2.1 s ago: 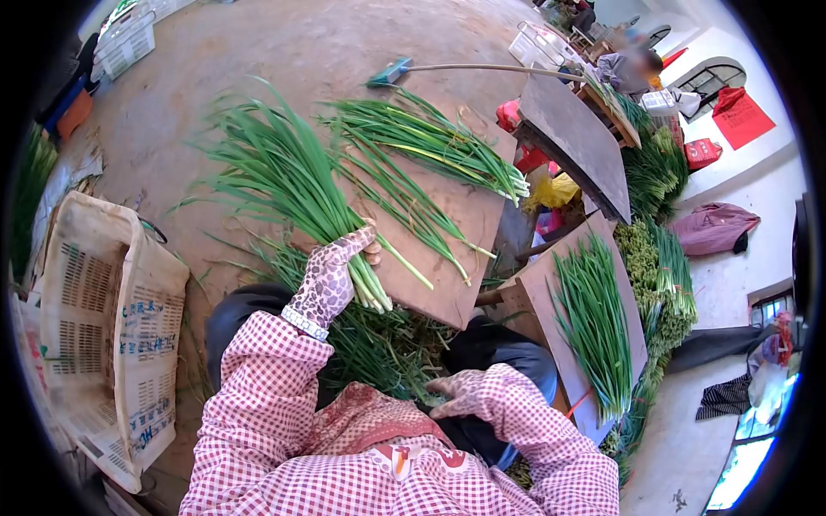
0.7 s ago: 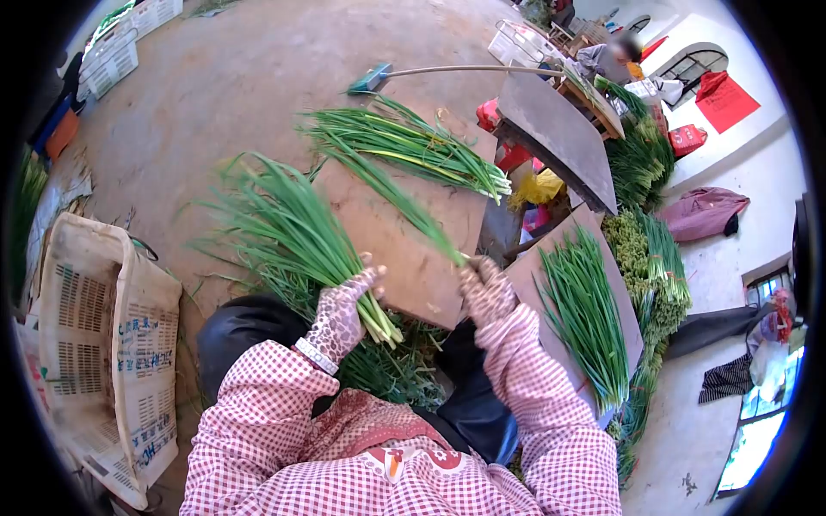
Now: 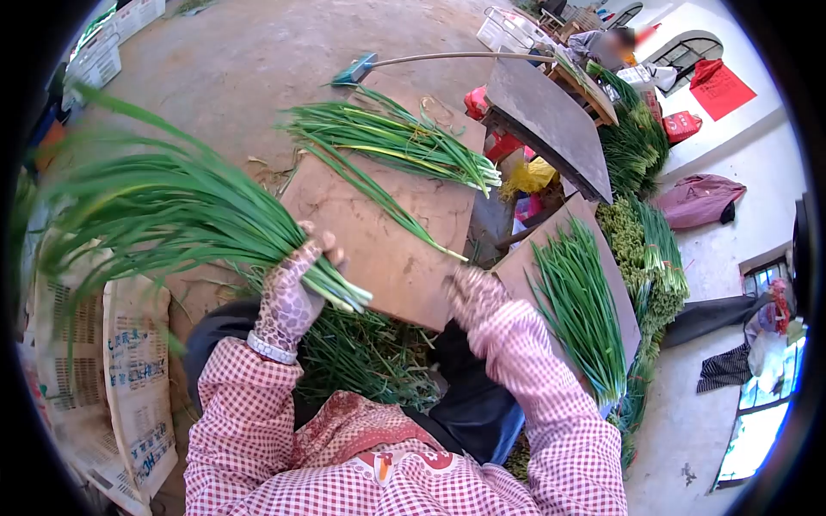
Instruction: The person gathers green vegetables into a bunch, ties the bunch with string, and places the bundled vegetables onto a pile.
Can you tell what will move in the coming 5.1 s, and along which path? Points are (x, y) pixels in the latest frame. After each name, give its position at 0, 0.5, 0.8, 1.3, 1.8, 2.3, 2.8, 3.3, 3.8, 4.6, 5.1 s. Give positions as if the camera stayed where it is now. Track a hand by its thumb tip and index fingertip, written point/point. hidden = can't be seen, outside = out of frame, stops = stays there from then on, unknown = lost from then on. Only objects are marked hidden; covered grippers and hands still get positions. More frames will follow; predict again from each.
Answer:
bunch of green garlic stalks: (219, 219) (308, 239) (313, 240) (325, 229) (287, 217) (293, 230) (281, 196) (322, 227) (267, 207) (241, 206) (236, 186)
loose pile of untrimmed green stalks: (403, 142) (403, 142) (403, 142) (403, 142) (403, 142) (403, 142) (403, 142) (403, 142) (385, 136) (351, 196) (374, 199)
single green garlic stalk: (381, 197) (355, 222) (350, 286) (349, 294) hidden hidden hidden hidden hidden hidden hidden
left hand: (317, 244)/(312, 227) (363, 283)/(361, 276) (353, 286)/(358, 284) (358, 291)/(365, 289) (342, 277)/(349, 266) (343, 264)/(352, 259) (352, 257)/(346, 250) (365, 284)/(368, 267) (313, 238)/(310, 218) (321, 244)/(310, 222) (309, 242)/(309, 227)
right hand: (448, 284)/(450, 276) (402, 301)/(404, 297) (372, 349)/(370, 330) (367, 312)/(366, 291) (419, 357)/(414, 350) (381, 279)/(381, 277) (429, 343)/(439, 317) (370, 328)/(368, 324) (455, 171)/(466, 139) (431, 216)/(447, 204) (477, 184)/(478, 183)

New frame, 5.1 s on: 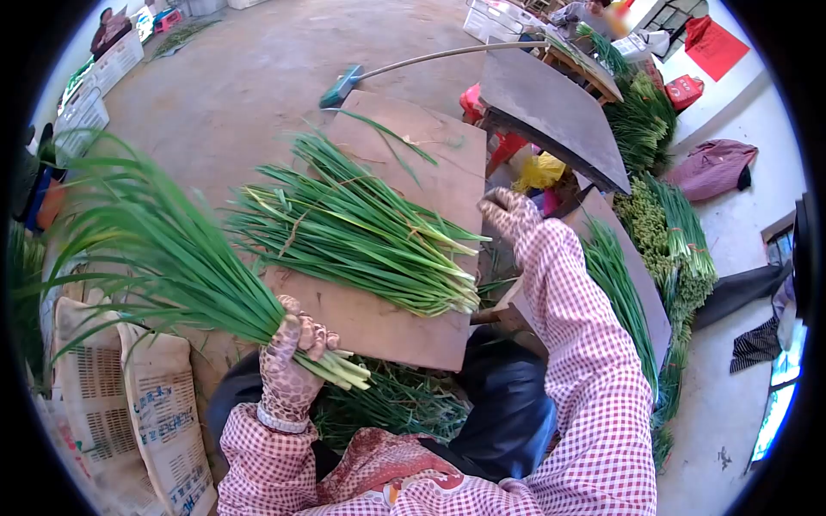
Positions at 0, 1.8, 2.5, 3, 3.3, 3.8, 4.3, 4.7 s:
bunch of green garlic stalks: (206, 277) (213, 373) (330, 350) (330, 355) (329, 350) (333, 338) (356, 349) (393, 381)
left hand: (294, 323)/(293, 304) (303, 387)/(297, 376) (369, 382)/(378, 376) (381, 403)/(378, 375) (401, 395)/(400, 381) (402, 408)/(402, 389) (410, 448)/(406, 432) (395, 450)/(400, 430)
right hand: (481, 207)/(482, 203) (394, 401)/(397, 383) (412, 419)/(410, 409) (410, 432)/(402, 428) (405, 439)/(406, 398) (384, 435)/(379, 418) (410, 427)/(390, 392) (415, 427)/(391, 406)

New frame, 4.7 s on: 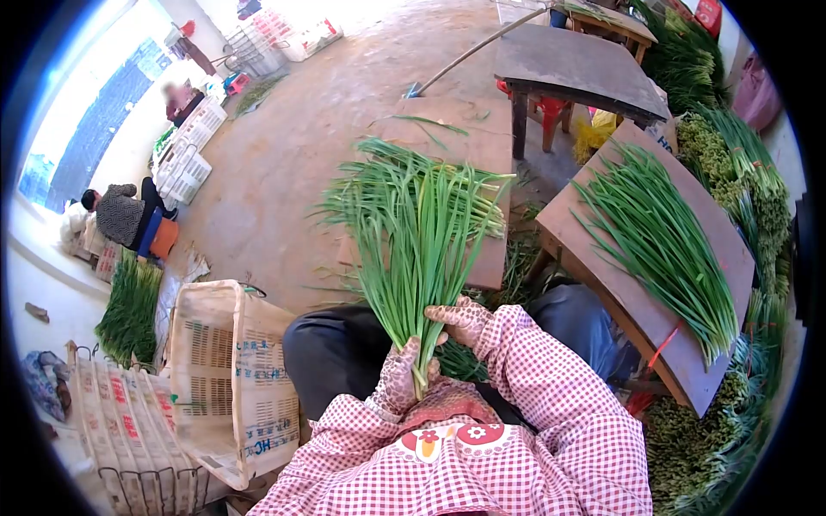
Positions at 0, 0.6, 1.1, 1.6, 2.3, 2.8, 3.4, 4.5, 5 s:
bunch of green garlic stalks: (413, 273) (412, 275) (415, 280) (412, 282) (416, 279) (413, 277) (387, 289) (406, 289) (460, 287)
left hand: (414, 338)/(427, 328) (426, 339)/(427, 326) (434, 343)/(431, 329) (430, 339)/(432, 327) (430, 341)/(433, 333) (439, 344)/(438, 327) (413, 347)/(414, 325) (425, 354)/(422, 331) (428, 391)/(422, 348)
right hand: (428, 312)/(418, 302) (434, 309)/(433, 304) (438, 300)/(438, 282) (471, 277)/(474, 273) (436, 314)/(441, 317) (443, 320)/(443, 317) (496, 354)/(505, 350) (440, 381)/(466, 350) (426, 330)/(421, 321)

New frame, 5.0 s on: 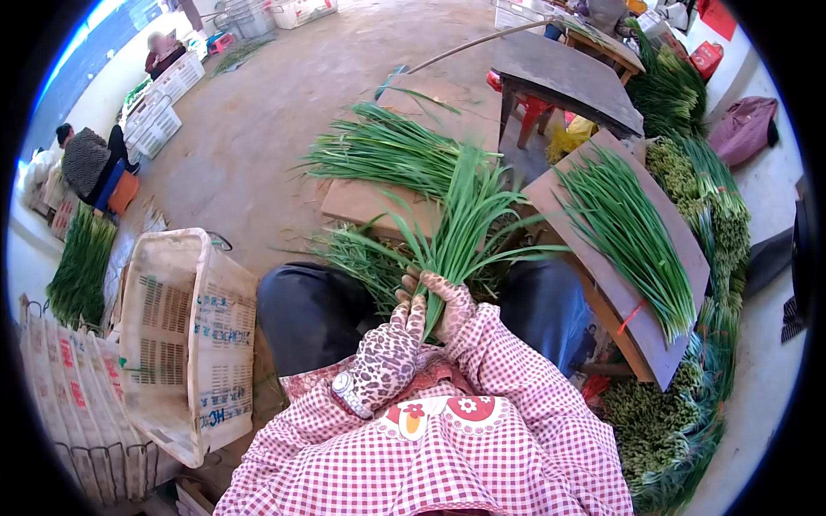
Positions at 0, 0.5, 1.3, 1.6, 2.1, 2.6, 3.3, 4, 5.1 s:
bunch of green garlic stalks: (458, 239) (518, 191) (373, 210) (366, 256) (413, 221) (536, 229) (660, 237) (629, 220) (610, 209)
left hand: (419, 342)/(416, 297) (415, 345)/(424, 307) (409, 213)/(415, 199) (336, 229)/(340, 212) (396, 199)/(402, 169) (587, 255)/(592, 234) (670, 236)/(675, 199) (656, 304)/(680, 270) (472, 251)/(476, 232)
right hand: (422, 278)/(414, 271) (491, 197)/(494, 190) (402, 236)/(401, 190) (501, 237)/(490, 216) (579, 266)/(565, 234) (578, 341)/(598, 294) (677, 311)/(696, 280) (675, 305)/(697, 268) (477, 156)/(483, 151)

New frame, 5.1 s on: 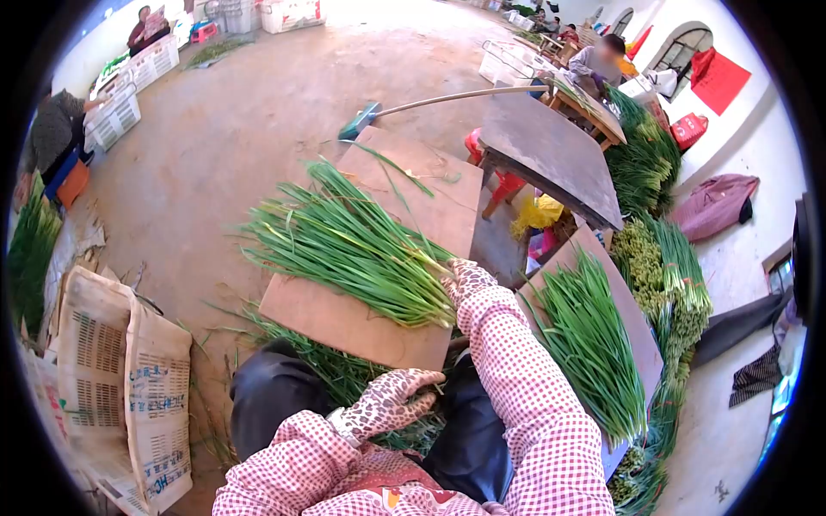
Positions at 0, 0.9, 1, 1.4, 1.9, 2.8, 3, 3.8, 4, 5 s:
small bunch of green garlic stalks: hidden (369, 314) (372, 320) (355, 322) (312, 313) (619, 314) (566, 176) (297, 321) (292, 323) (322, 321)
left hand: (433, 400)/(439, 377) (379, 365)/(385, 359) (380, 369)/(385, 363) (377, 364)/(376, 358) (345, 349)/(345, 336) (310, 329)/(306, 317) (352, 355)/(349, 340) (356, 330)/(358, 315) (357, 333)/(357, 318) (359, 346)/(370, 330)
right hand: (450, 268)/(457, 259) (393, 410)/(381, 408) (388, 403)/(389, 379) (395, 370)/(392, 366) (418, 431)/(431, 404) (690, 401)/(655, 416) (631, 334)/(579, 336) (475, 256)/(481, 256) (498, 231)/(501, 235) (392, 391)/(388, 415)

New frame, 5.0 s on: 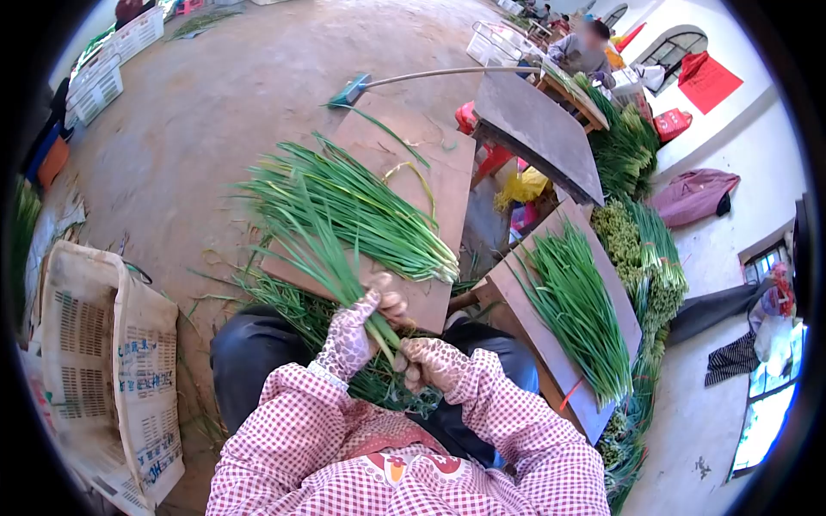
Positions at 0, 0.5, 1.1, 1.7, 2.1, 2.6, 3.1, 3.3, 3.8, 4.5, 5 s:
small bunch of green garlic stalks: (336, 271) (326, 273) (306, 271) (321, 296) (357, 314) (356, 313) (333, 296) (337, 309) (345, 323) (339, 300) (316, 284)
few green garlic stalks: hidden hidden (404, 184) (395, 236) (383, 279) (382, 291) (382, 288) (382, 287) (383, 284) (413, 297) (469, 296)
left hand: (375, 294)/(386, 278) (370, 276)/(373, 263) (369, 278)/(369, 267) (384, 318)/(389, 315) (399, 355)/(409, 348) (382, 349)/(396, 345) (363, 332)/(364, 328) (364, 352)/(366, 343) (374, 368)/(370, 353) (371, 338)/(375, 329) (352, 316)/(353, 313)
right hand: (405, 341)/(401, 367) (441, 257)/(448, 243) (481, 195)/(479, 208) (440, 306)/(431, 310) (396, 381)/(402, 367) (396, 353)/(394, 352) (473, 412)/(470, 407) (474, 406)/(475, 385) (384, 325)/(378, 330) (398, 344)/(395, 335) (465, 348)/(472, 335)

